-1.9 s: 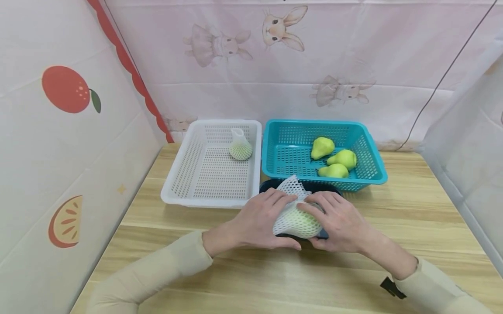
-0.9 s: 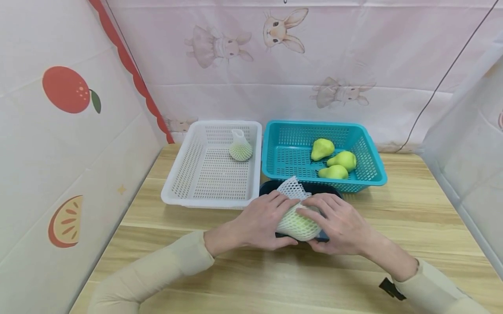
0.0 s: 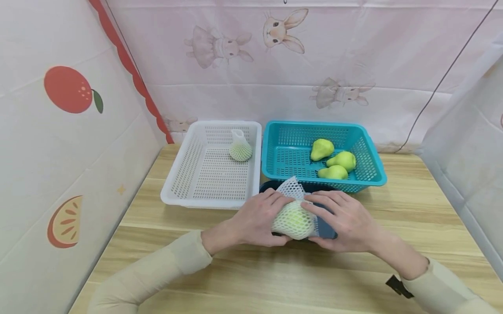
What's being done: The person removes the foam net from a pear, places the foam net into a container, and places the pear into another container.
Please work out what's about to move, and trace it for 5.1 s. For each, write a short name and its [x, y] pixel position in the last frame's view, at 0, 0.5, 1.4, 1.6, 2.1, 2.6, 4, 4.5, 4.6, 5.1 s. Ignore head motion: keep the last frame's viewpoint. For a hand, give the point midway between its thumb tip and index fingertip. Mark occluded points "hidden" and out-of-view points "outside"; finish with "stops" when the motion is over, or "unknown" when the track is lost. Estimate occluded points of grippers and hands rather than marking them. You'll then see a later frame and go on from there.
green pear: [296, 219] [293, 218] [294, 217] [296, 217] [300, 216] [308, 215] [336, 196] [346, 188] [348, 186] [350, 182]
white foam net: [293, 221] [291, 219] [294, 218] [296, 218] [299, 218] [301, 217] [298, 208] [300, 203] [301, 205] [309, 210]
left hand: [289, 220] [287, 218] [289, 217] [292, 217] [295, 216] [294, 215] [286, 213] [287, 206] [286, 205] [292, 202]
right hand: [301, 221] [306, 217] [305, 219] [304, 218] [308, 216] [313, 214] [339, 197] [350, 189] [352, 189] [354, 184]

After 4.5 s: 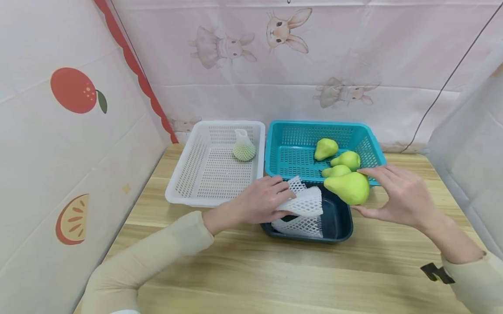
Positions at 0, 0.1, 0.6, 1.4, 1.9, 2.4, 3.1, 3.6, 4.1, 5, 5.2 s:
green pear: [350, 188] [351, 186] [354, 181] [351, 179] [353, 177] [352, 174] [342, 166] [335, 162] [326, 158] [315, 160] [314, 162]
white foam net: [303, 203] [304, 204] [312, 209] [330, 215] [332, 216] [331, 216] [330, 211] stops
left hand: [290, 205] [289, 205] [296, 202] [317, 200] [320, 204] [321, 202] [298, 199] [279, 201] [272, 202] unknown
right hand: [354, 189] [355, 189] [358, 184] [357, 181] [358, 180] [356, 176] [343, 169] [337, 164] [327, 160] [314, 162] [313, 164]

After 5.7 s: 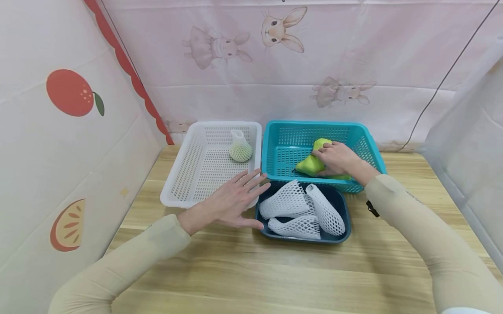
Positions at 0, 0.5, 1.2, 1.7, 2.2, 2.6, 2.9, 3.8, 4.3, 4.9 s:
left hand: [263, 204] [263, 202] [256, 183] [243, 165] [235, 157] [233, 155] [235, 149] [231, 141] [235, 143] [240, 147]
right hand: [312, 166] [315, 158] [325, 160] [335, 171] [336, 179] [338, 189] [340, 195] [344, 202] stops

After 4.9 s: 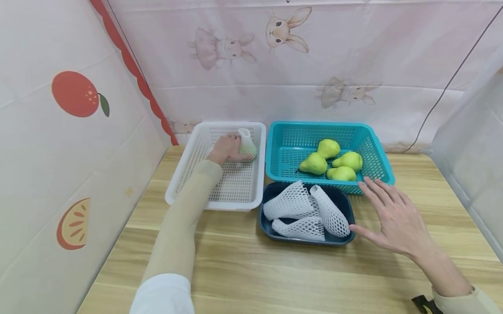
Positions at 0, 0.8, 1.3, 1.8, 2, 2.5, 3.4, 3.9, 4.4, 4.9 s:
green pear in white foam net: [248, 147] [249, 146] [246, 145] [244, 145] [243, 147] [242, 147] [241, 148] [244, 151] [250, 164] [254, 178]
left hand: [243, 148] [244, 150] [239, 149] [236, 149] [235, 149] [235, 150] [233, 150] [238, 153] [243, 168] [247, 182]

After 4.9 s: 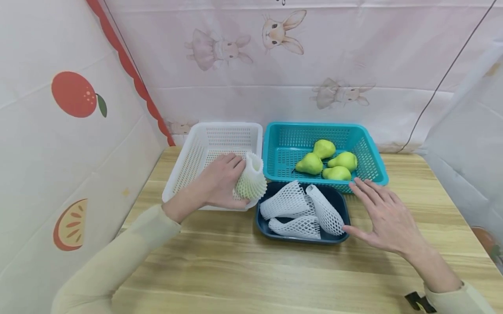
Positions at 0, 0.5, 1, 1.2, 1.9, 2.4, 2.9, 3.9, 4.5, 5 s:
green pear in white foam net: [251, 181] [255, 198] [260, 220] [263, 228] [269, 257] [273, 267] [273, 270] [275, 275] [279, 264] [281, 242]
left hand: [245, 184] [248, 202] [252, 224] [253, 232] [262, 258] [266, 266] [266, 270] [269, 273] [273, 262] [275, 242]
right hand: [342, 206] [341, 207] [340, 207] [340, 208] [337, 208] [338, 209] [338, 209] [336, 211] [335, 210] [329, 210]

